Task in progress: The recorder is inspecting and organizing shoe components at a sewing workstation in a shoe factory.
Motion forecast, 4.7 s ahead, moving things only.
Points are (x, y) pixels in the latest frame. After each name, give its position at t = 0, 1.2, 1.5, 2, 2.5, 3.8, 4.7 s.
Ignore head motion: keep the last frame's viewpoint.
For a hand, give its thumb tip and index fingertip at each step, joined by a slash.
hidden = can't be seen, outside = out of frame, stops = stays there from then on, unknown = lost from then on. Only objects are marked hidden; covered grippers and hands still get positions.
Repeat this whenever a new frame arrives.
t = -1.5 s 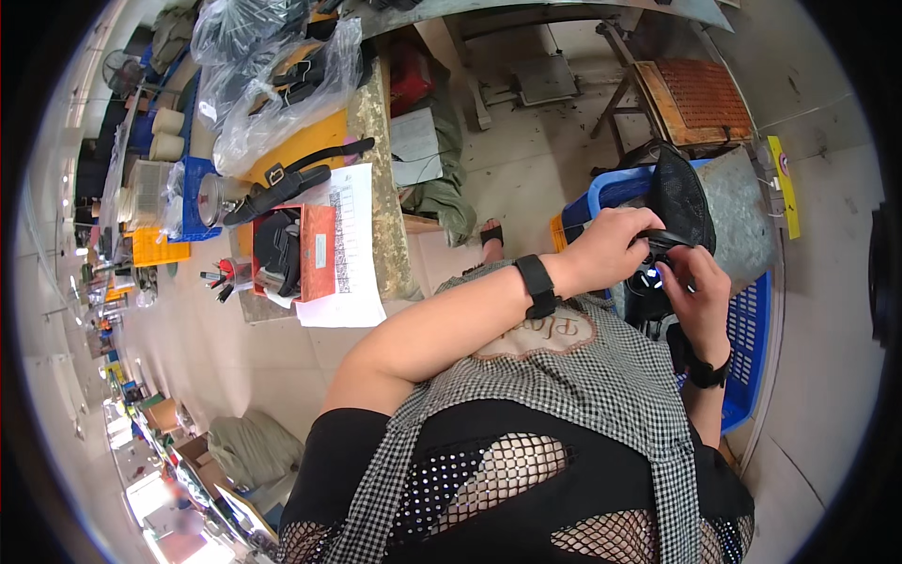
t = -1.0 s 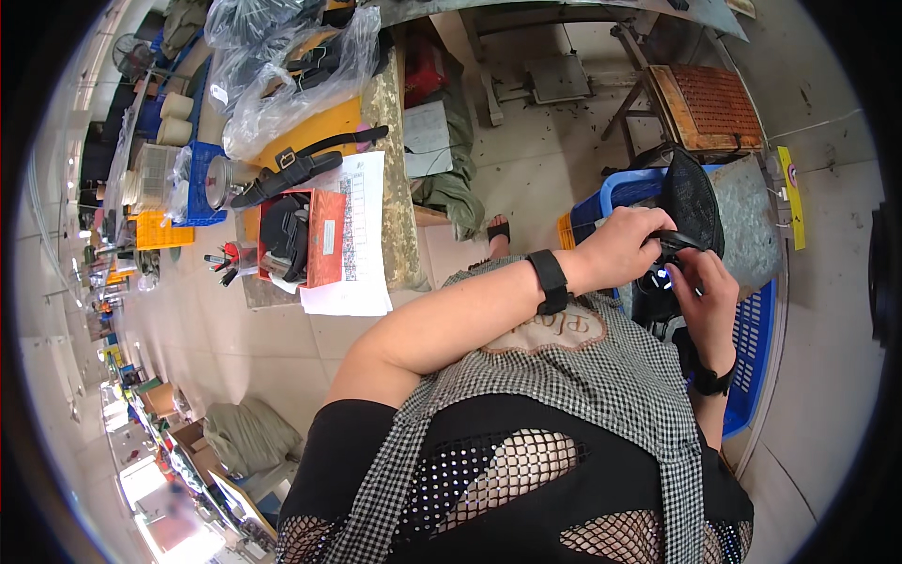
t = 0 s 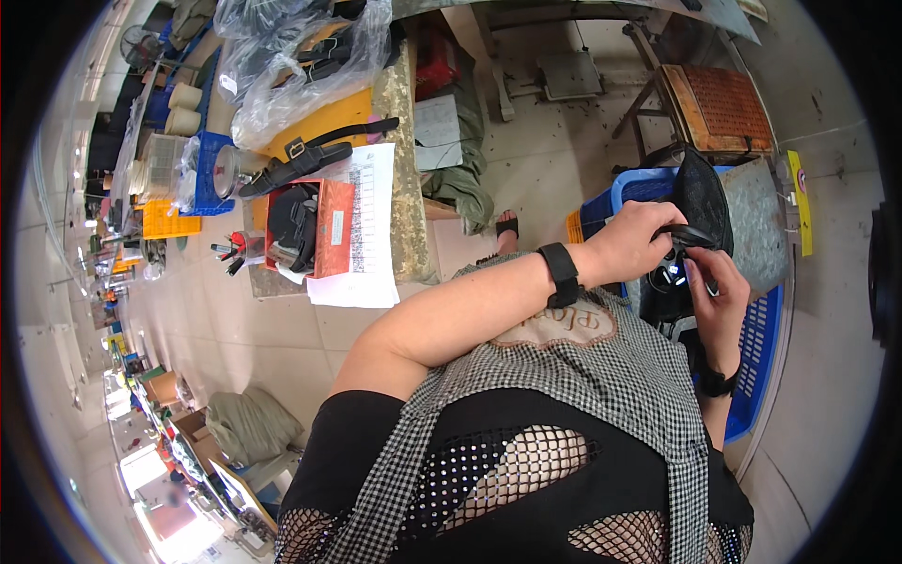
small black earbud: hidden hidden hidden (660, 222) (655, 219) (661, 245) (659, 249)
left hand: (667, 237)/(682, 227) (670, 237)/(689, 229) (668, 241)/(680, 231) (657, 227)/(673, 215) (668, 235)/(673, 222) (666, 266)/(663, 240) (654, 261)/(666, 246)
right hand: (691, 265)/(693, 252) (689, 266)/(685, 251) (685, 264)/(680, 249) (694, 254)/(690, 244) (699, 253)/(689, 243) (679, 259)/(674, 250) (672, 264)/(670, 264)

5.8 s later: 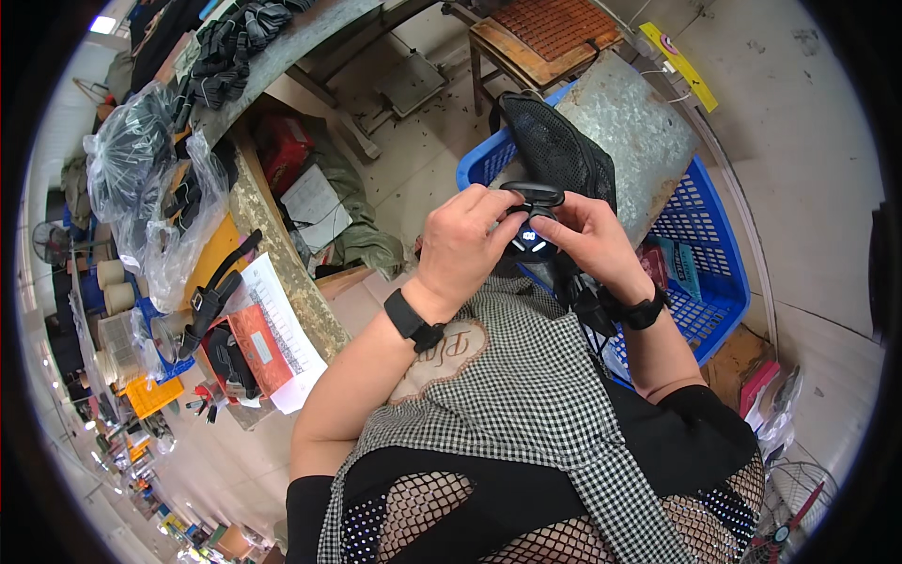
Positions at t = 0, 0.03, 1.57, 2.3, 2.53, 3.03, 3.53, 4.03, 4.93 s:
left hand: (515, 219)/(517, 199) (515, 219)/(517, 199) (530, 226)/(540, 210) (511, 229)/(521, 210) (503, 227)/(516, 210) (510, 239)/(518, 218) (503, 221)/(501, 211) (509, 229)/(513, 221) (502, 235)/(519, 206)
right hand: (535, 224)/(539, 225) (535, 224)/(538, 225) (545, 219)/(537, 210) (540, 224)/(530, 213) (542, 225)/(531, 215) (543, 227)/(528, 212) (541, 239)/(527, 227) (539, 241)/(523, 225) (557, 206)/(528, 188)

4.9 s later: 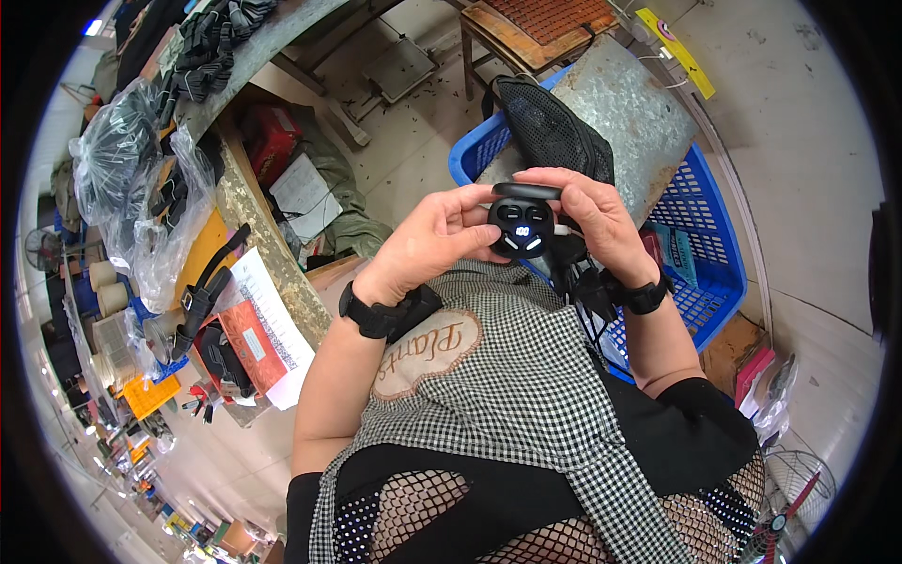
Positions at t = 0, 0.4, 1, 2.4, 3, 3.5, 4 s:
left hand: (500, 225)/(516, 194) (500, 224)/(511, 194) (495, 209)/(508, 189) (509, 243)/(504, 189) (507, 242)/(503, 186) (513, 241)/(505, 185) (528, 245)/(525, 192)
right hand: (557, 194)/(526, 176) (535, 248)/(516, 197) (538, 218)/(518, 185) (535, 224)/(541, 199) (553, 224)/(553, 201) (559, 228)/(547, 206) (542, 213)/(535, 190)

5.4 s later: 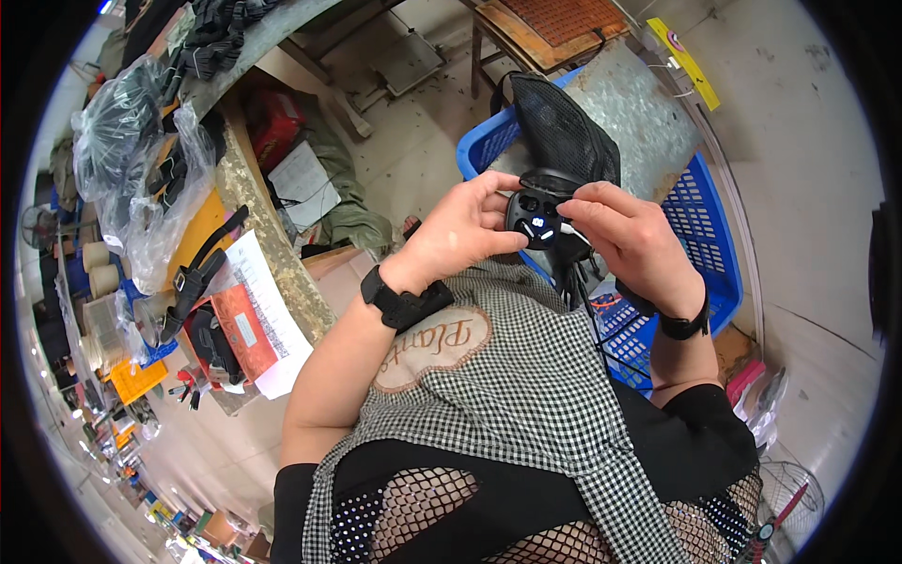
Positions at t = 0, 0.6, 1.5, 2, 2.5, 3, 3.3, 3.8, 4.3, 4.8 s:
right hand: (588, 229)/(571, 210) (584, 243)/(565, 227) (578, 227)/(571, 208) (559, 228)/(566, 207) (549, 228)/(544, 209) (549, 220)/(537, 191) (553, 217)/(543, 192) (562, 229)/(561, 212) (577, 223)/(578, 205) (597, 224)/(600, 198)

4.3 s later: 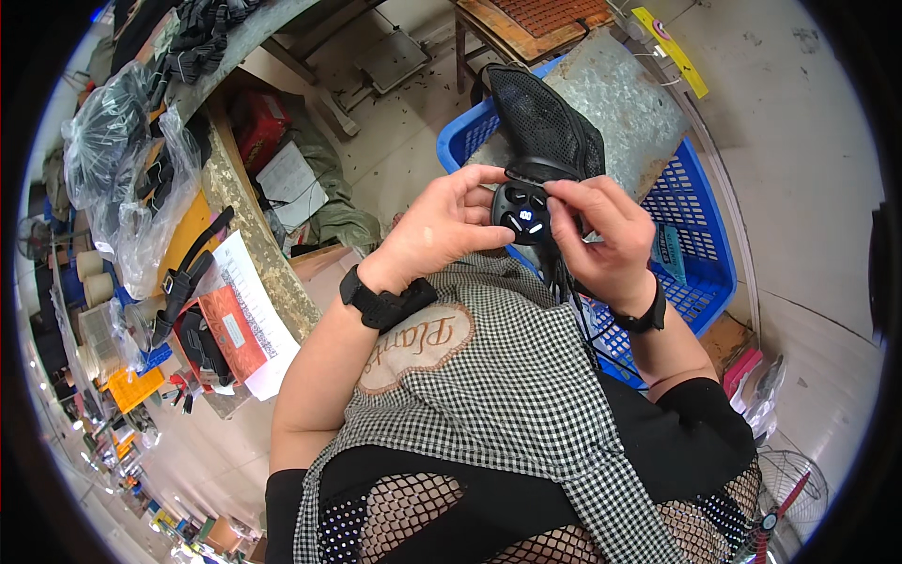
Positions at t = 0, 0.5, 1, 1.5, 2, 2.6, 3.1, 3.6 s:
black earbud charging case: (523, 210) (525, 211) (524, 214) (525, 217) (689, 179) (599, 250) hidden hidden
left hand: (514, 237)/(516, 184) (513, 238)/(515, 185) (510, 243)/(512, 188) (511, 248)/(517, 184) (487, 212)/(490, 183) (483, 201)/(484, 185) (377, 177)/(381, 163) (297, 179)/(307, 169)
right hand: (558, 209)/(557, 189) (578, 208)/(579, 181) (580, 168)/(542, 165) (537, 224)/(521, 180) (703, 182)/(696, 171) (604, 246)/(606, 249) (638, 167)/(641, 164) (547, 156)/(578, 124)

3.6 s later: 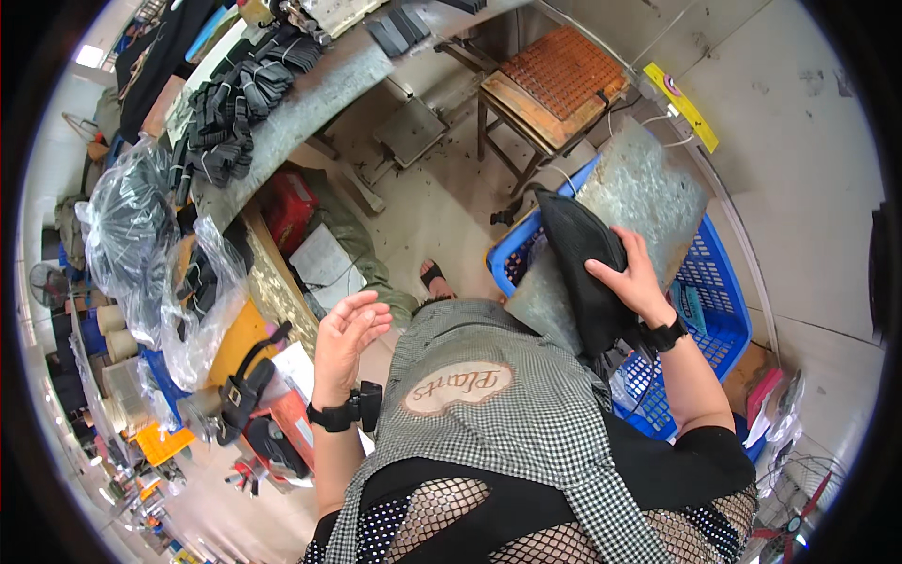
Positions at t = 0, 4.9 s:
black buckled sandal: (245, 395) (227, 401)
left hand: (370, 312)/(374, 296) (276, 355)/(260, 356)

